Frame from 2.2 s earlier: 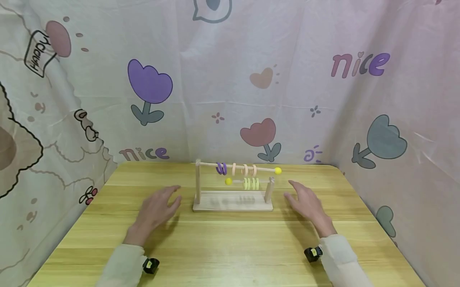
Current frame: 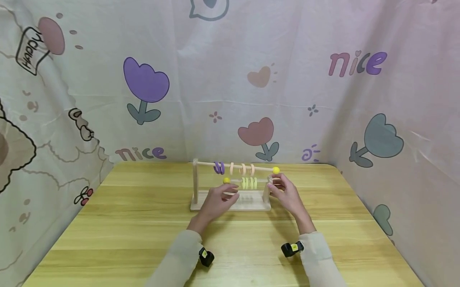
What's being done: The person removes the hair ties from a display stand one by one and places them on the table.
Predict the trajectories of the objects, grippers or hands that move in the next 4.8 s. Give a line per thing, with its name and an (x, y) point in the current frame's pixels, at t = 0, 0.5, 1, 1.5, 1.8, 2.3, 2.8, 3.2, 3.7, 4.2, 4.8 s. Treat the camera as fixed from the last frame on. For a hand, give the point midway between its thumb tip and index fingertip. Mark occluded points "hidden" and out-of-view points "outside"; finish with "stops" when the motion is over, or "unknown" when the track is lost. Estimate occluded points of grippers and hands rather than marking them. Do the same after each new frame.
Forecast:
pale yellow hair tie: (243, 183) (243, 183) (243, 183) (242, 183) (241, 183) (238, 184) (234, 185) (232, 184) (228, 183) (225, 182) (223, 182)
left hand: (235, 193) (241, 190) (241, 190) (238, 189) (237, 191) (234, 192) (229, 194) (227, 192) (222, 190) (220, 189) (217, 190)

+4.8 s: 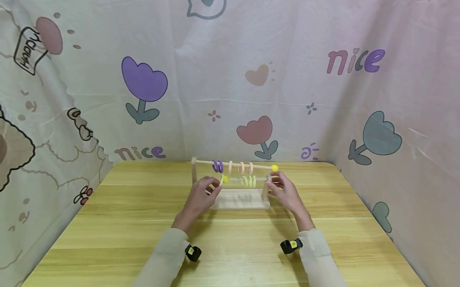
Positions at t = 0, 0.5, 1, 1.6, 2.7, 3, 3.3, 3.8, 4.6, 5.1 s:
pale yellow hair tie: (221, 181) (219, 185) (212, 193) (206, 198) (185, 207) (179, 208) (174, 210) (167, 216) (168, 222) (168, 223)
left hand: (216, 188) (211, 193) (205, 200) (198, 207) (177, 217) (171, 218) (166, 220) (159, 225) (162, 232) (166, 225)

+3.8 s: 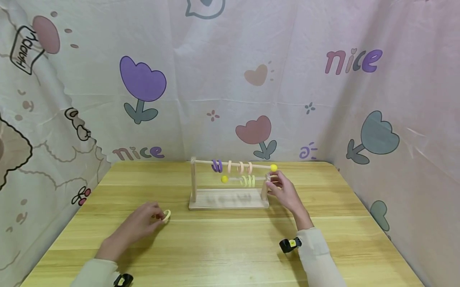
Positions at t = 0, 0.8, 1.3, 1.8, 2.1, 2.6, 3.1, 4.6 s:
left hand: (158, 225) (161, 232) (165, 225) (179, 215) (191, 210) (215, 200) (229, 194) (231, 189)

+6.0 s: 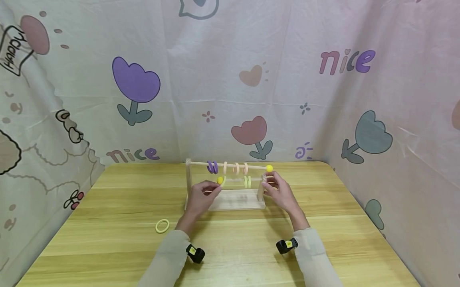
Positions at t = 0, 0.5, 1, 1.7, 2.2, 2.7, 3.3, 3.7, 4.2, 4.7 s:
pale yellow hair tie: (222, 182) (219, 181) (217, 181) (216, 188) (214, 196) (211, 200) (203, 205) (197, 208) (188, 210) (182, 213)
left hand: (216, 189) (214, 189) (210, 190) (210, 198) (208, 205) (204, 210) (196, 215) (190, 219) (180, 221) (173, 223)

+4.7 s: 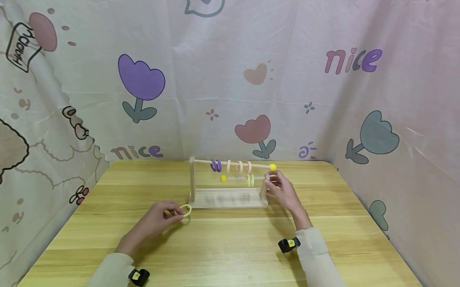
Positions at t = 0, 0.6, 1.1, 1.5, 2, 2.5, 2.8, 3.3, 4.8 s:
pale yellow hair tie: (185, 210) (180, 216) (178, 220) stops
left hand: (176, 220) (171, 225) (170, 228) (169, 229) (169, 229) (176, 219) (186, 214) (204, 204) (239, 191)

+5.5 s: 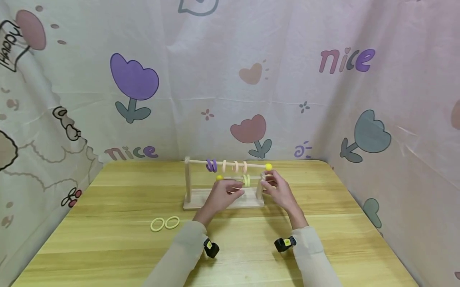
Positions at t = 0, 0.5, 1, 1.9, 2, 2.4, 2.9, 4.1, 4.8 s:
pale yellow hair tie: (245, 181) (245, 181) (244, 182) (239, 182) (237, 182) (232, 182) (229, 181) (225, 180) (214, 176)
left hand: (239, 190) (241, 190) (240, 191) (234, 189) (232, 190) (227, 190) (222, 189) (216, 187) (208, 183)

